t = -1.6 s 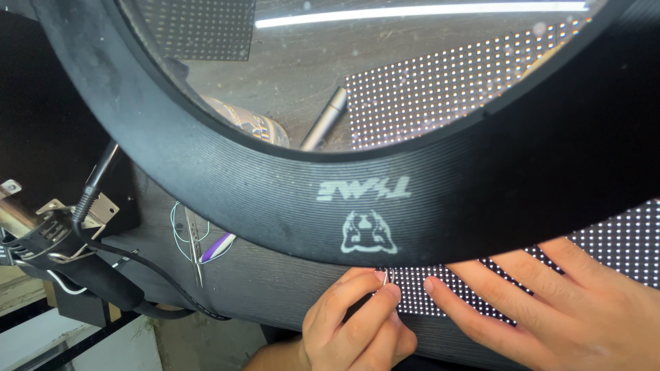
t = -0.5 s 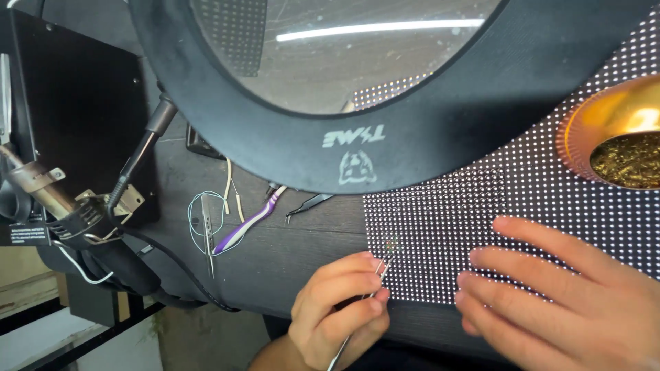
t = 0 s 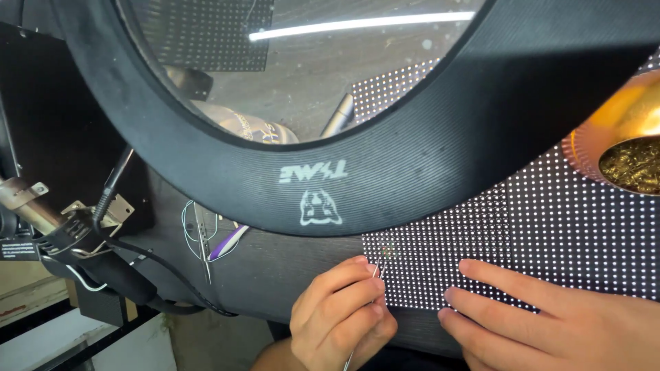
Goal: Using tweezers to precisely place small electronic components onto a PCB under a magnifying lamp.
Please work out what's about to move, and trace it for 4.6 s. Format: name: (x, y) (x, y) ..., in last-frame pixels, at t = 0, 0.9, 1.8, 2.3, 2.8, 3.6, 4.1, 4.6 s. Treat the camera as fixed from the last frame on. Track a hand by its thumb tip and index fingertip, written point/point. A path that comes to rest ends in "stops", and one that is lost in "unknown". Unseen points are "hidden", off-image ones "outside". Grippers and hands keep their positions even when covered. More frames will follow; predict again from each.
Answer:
straight silver tweezers: (360, 325) (371, 305) (374, 305) (342, 315) (339, 307) stops
left hand: (383, 295)/(377, 307) (387, 295)/(380, 304) (389, 295)/(384, 304) (369, 294)/(361, 297) (366, 280)/(358, 290) stops
right hand: (481, 348)/(457, 327) (468, 352)/(458, 321) stops

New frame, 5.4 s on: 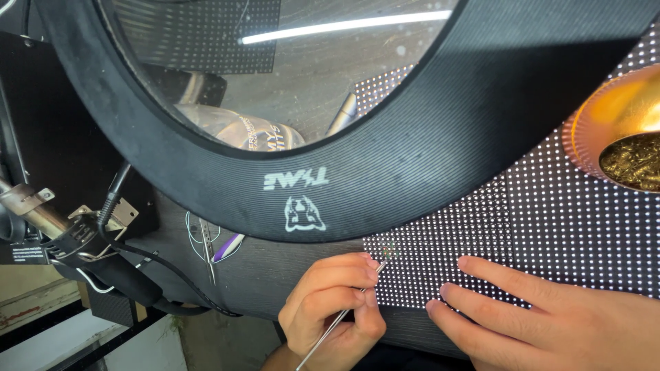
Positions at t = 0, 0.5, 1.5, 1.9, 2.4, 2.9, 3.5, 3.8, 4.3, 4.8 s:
straight silver tweezers: (340, 316) (334, 331) (318, 355) (335, 330) (339, 328) (338, 328) (336, 330) (336, 330) (337, 329) (343, 329)
left hand: (367, 282)/(361, 298) (364, 302)/(358, 315) (350, 325)/(337, 343) (361, 299)/(355, 314) (366, 297)/(359, 311) (365, 292)/(361, 309) (362, 292)/(358, 310) (363, 293)/(359, 310) (363, 295)/(361, 307) (367, 295)/(365, 310)
right hand: (470, 357)/(460, 325) (477, 352)/(463, 332) outside (574, 369)/(576, 365) outside/(574, 354) (524, 363)/(522, 331) (521, 360)/(518, 329) stops

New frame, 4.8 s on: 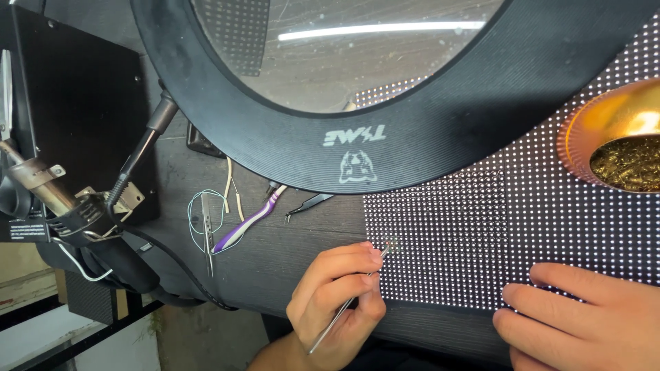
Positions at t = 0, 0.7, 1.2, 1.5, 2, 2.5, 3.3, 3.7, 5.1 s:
right hand: (505, 347)/(505, 317) (495, 319)/(477, 302) (496, 319)/(479, 303) (494, 315)/(479, 302) (491, 314)/(479, 300) stops

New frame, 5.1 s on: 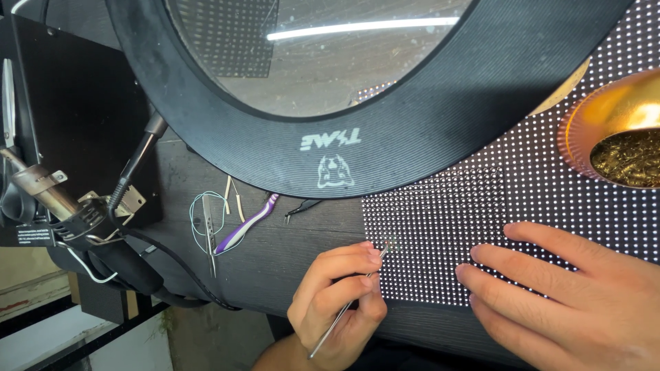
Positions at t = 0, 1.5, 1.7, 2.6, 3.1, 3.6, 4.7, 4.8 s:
left hand: (374, 270)/(370, 282) (377, 275)/(374, 285) (377, 279)/(374, 285) (384, 285)/(378, 283) (380, 280)/(377, 287) stops

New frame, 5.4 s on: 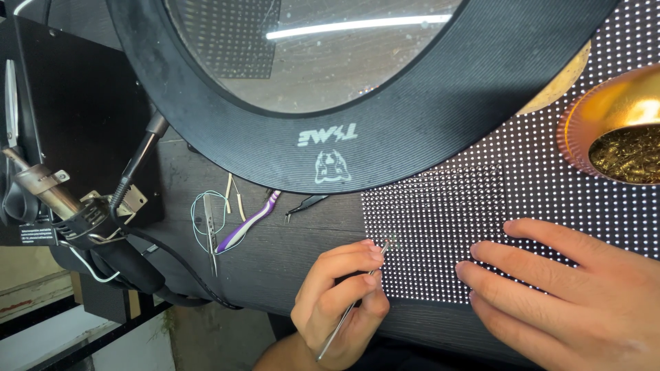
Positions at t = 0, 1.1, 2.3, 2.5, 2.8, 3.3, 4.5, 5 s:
straight silver tweezers: (353, 302) (352, 303) (353, 303) (353, 303) (353, 303) (350, 303) (366, 313) (375, 312)
left hand: (376, 271)/(373, 282) (376, 271)/(373, 279) (373, 270)/(373, 283) (375, 271)/(374, 283) (375, 272)/(373, 283) (375, 272)/(372, 282) (383, 278)/(382, 279) (397, 289)/(390, 281)
right hand: (484, 309)/(480, 299) (485, 308)/(478, 301) (485, 310)/(478, 300) (489, 311)/(478, 301) (489, 311)/(478, 300) (487, 311)/(477, 300) (499, 317)/(483, 303) (505, 320)/(484, 303)

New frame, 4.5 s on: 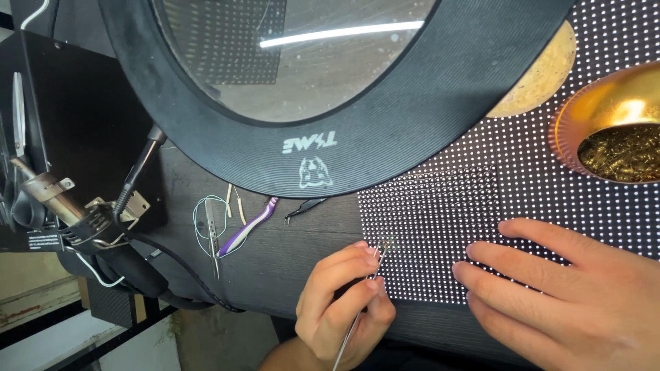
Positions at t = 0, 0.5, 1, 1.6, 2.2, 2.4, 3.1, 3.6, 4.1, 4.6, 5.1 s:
left hand: (374, 278)/(374, 280) (388, 289)/(382, 281) (388, 288)/(385, 284) (381, 280)/(385, 286) (388, 288)/(385, 287) (385, 285)/(385, 283) (383, 282)/(384, 286) (378, 287)/(377, 287) (385, 287)/(381, 284) stops

